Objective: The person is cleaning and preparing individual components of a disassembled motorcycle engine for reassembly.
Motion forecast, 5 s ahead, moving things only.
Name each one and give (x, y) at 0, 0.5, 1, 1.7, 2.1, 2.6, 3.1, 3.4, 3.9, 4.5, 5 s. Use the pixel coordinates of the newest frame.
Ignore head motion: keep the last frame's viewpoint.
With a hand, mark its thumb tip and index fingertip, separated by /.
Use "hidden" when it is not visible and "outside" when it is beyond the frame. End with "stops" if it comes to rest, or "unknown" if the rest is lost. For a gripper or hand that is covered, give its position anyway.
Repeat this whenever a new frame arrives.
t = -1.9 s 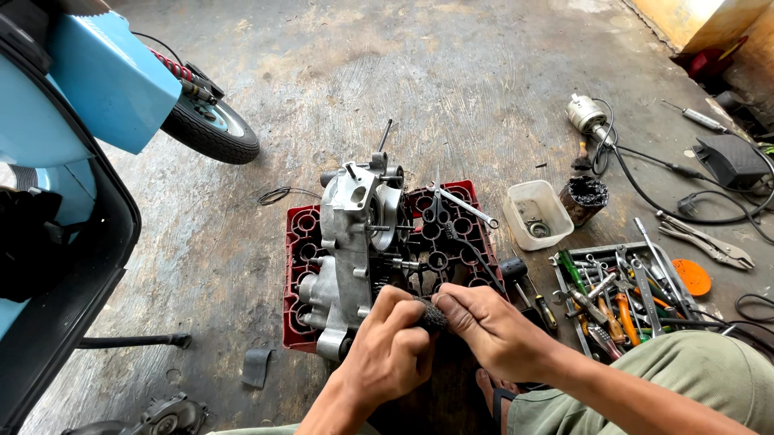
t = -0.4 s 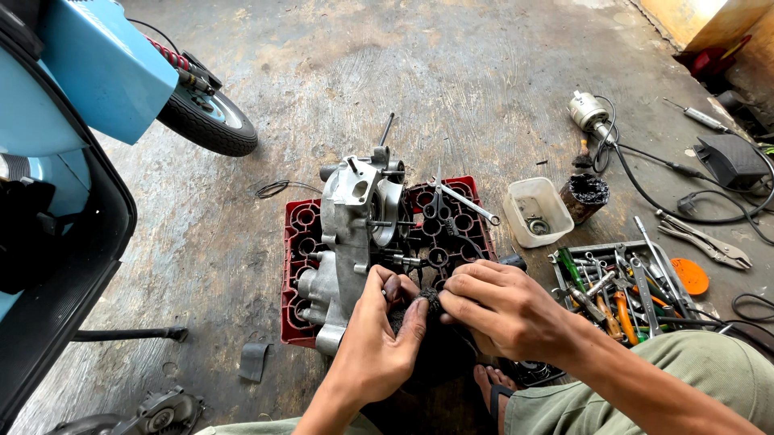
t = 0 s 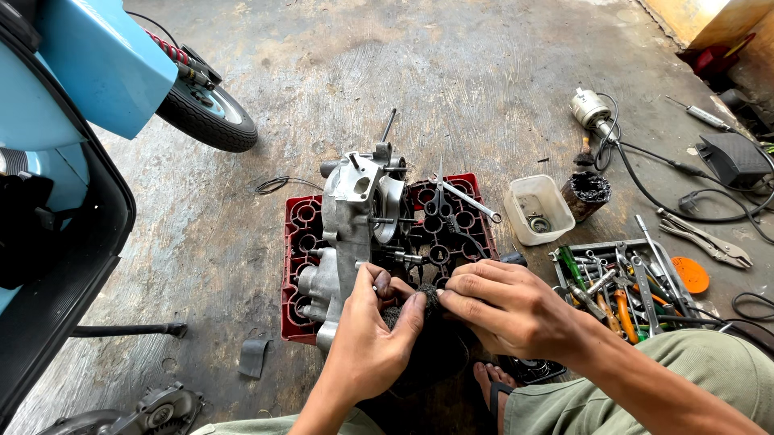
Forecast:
dark grey rag: (431, 332) (422, 326) (465, 294) (465, 314) (467, 317) (466, 327) (467, 334) (470, 340) (471, 339) (473, 336) (478, 336)
small metal pin: hidden (439, 271) (419, 265) (434, 270) (436, 273) (441, 287) (437, 297) (428, 297) (439, 290) stops
left hand: (420, 295)/(389, 295) (387, 278)/(396, 284) (388, 267)/(394, 277) (424, 293)/(425, 263) (426, 296)/(432, 266) (426, 298)/(438, 271) (428, 301)/(436, 269) (426, 294)/(430, 267) (437, 297)/(432, 272) (429, 296)/(431, 286) (424, 293)/(428, 284)
right hand: (458, 309)/(444, 297) (448, 284)/(445, 268) (436, 277)/(430, 269) (454, 285)/(442, 267) (453, 289)/(441, 274) (451, 297)/(443, 283) (450, 290)/(448, 292) (453, 287)/(462, 304) (453, 282)/(457, 298) (448, 297)/(442, 283) (449, 301)/(439, 279)

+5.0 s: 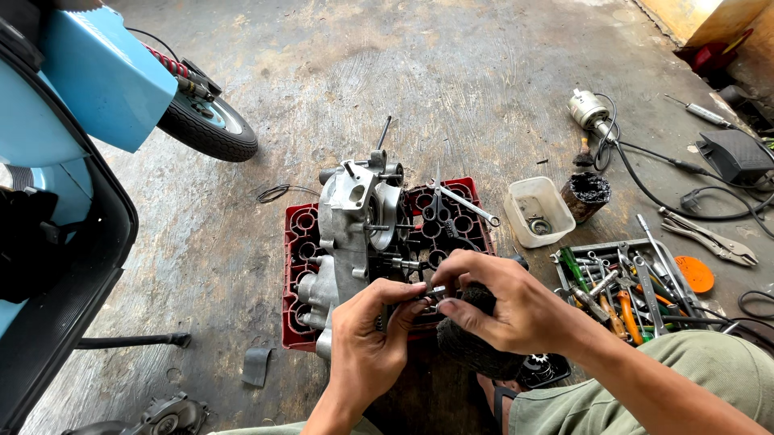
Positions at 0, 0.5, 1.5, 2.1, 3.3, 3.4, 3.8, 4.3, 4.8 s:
dark grey rag: (472, 342) (472, 341) (465, 344) (465, 283) stops
small metal pin: (435, 291) (438, 293) (430, 290) (402, 266) (442, 283) (440, 283) (442, 287) stops
left hand: (418, 300)/(421, 291) (423, 304)/(424, 293) (423, 299)/(424, 287) (398, 281)/(396, 264) (432, 294)/(435, 282) (433, 295)/(433, 272) (438, 297)/(435, 287) (441, 300)/(440, 289) (440, 299)/(439, 292)
right hand: (442, 307)/(432, 286) (444, 306)/(434, 289) (439, 296)/(431, 288) (468, 257)/(457, 248) (447, 289)/(445, 282) (449, 291)/(442, 282) (454, 284)/(463, 304) (452, 285)/(462, 299) (450, 285)/(478, 305)

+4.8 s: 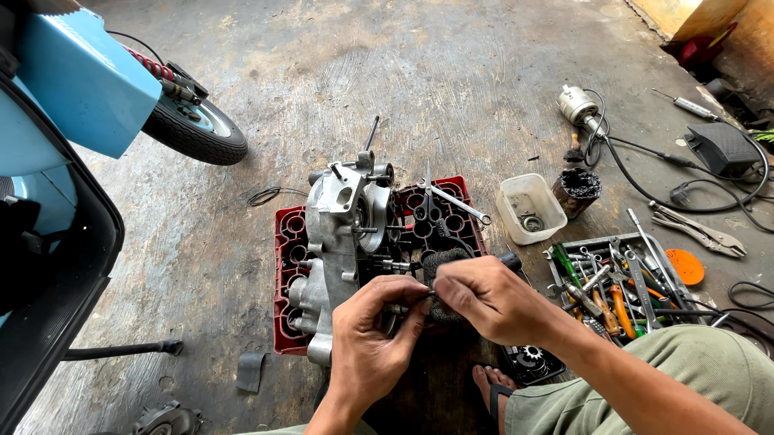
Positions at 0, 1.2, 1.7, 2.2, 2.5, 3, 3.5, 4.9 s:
small metal pin: (432, 291) (429, 273) (426, 270) (427, 274) (428, 273) (429, 272) (425, 273) (424, 278)
left hand: (428, 301)/(427, 294) (427, 285)/(425, 274) (427, 282)/(424, 274) (426, 284)/(423, 271) (427, 285)/(426, 276) (426, 285)/(425, 274) (425, 285)/(423, 274) (424, 292)/(422, 280)
right hand: (438, 286)/(467, 306) (431, 265)/(457, 287) (430, 272)/(432, 282) (435, 275)/(429, 279) (431, 265)/(458, 287) (432, 266)/(460, 285) (430, 274)/(437, 284) (425, 276)/(436, 289)

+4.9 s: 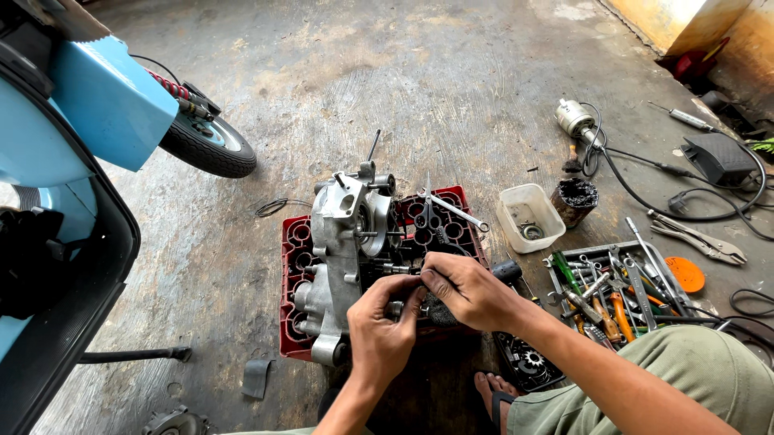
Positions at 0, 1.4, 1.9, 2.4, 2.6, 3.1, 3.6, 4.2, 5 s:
silver engine crankcase with gears: (346, 260) (350, 250) (343, 253) (328, 274) (325, 275) (326, 258) (307, 252) (319, 231) (301, 269)
left hand: (422, 291)/(420, 279) (371, 252)/(319, 253) (351, 265)/(295, 262) (283, 278)/(280, 266) (284, 271)/(277, 259) (277, 247)/(258, 263) (259, 232)/(255, 255) (294, 235)/(291, 250) (265, 272)/(271, 261)
right hand: (423, 276)/(434, 289) (401, 205)/(399, 212) (396, 202)/(388, 210) (392, 193)/(376, 205) (397, 201)/(385, 208) (380, 190)/(379, 195) (359, 196)/(357, 205) (362, 223)/(356, 225) (388, 220)/(397, 225)

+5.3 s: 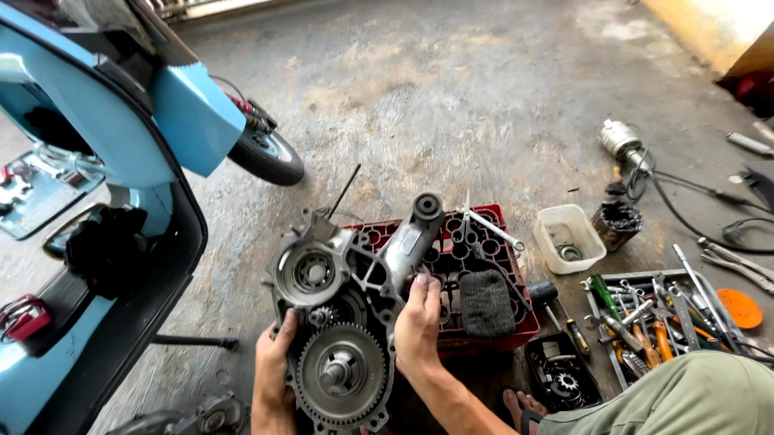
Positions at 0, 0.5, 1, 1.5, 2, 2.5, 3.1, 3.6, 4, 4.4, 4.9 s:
small metal pin: hidden hidden hidden hidden (433, 273) (421, 272) (397, 267) (394, 261) (395, 258) (399, 263) (456, 258)
silver engine crankcase with gears: (340, 312) (356, 313) (358, 320) (366, 321) (362, 319) (355, 313) (347, 310) (348, 311) (347, 307) stops
left hand: (292, 309)/(312, 309) (309, 315)/(334, 311) (314, 324)/(338, 323) (324, 313)/(339, 319) (317, 314)/(337, 318) (305, 308)/(329, 314) (283, 307)/(298, 312) (295, 300)/(319, 320) (292, 299)/(320, 324) (216, 305)/(245, 306) (454, 269)/(459, 256)
right hand: (425, 279)/(409, 274) (427, 280)/(413, 274) (428, 289)/(417, 285) (431, 285)/(421, 292) (442, 276)/(434, 280) (445, 272)/(434, 275) (405, 279)/(401, 276) (406, 265)/(399, 264) (409, 259)/(401, 259) (420, 270)/(411, 272) (463, 250)/(450, 256)

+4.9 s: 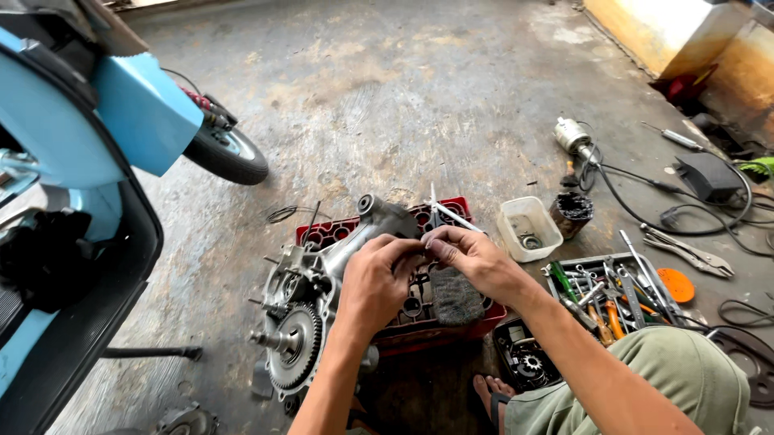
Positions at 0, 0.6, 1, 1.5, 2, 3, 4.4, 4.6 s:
small metal pin: (423, 247) (405, 255) (400, 257) (396, 253) (392, 246) (559, 246) (410, 206) hidden
silver wrench and black scissors: (446, 214) (446, 214) (439, 207) (440, 210) (444, 210) (607, 225) hidden hidden
left hand: (421, 257)/(425, 244) (402, 258)/(400, 259) (393, 259)/(395, 261) (390, 252)/(392, 254) (387, 251)/(390, 250) (558, 248)/(552, 249) (417, 211)/(417, 215) (351, 226)/(357, 223)
right hand: (429, 238)/(417, 245) (469, 241)/(470, 239) (432, 204)/(452, 201) (429, 212)/(440, 217) (450, 217)/(457, 213) (603, 240)/(609, 245) (417, 221)/(409, 212) (394, 215)/(383, 208)

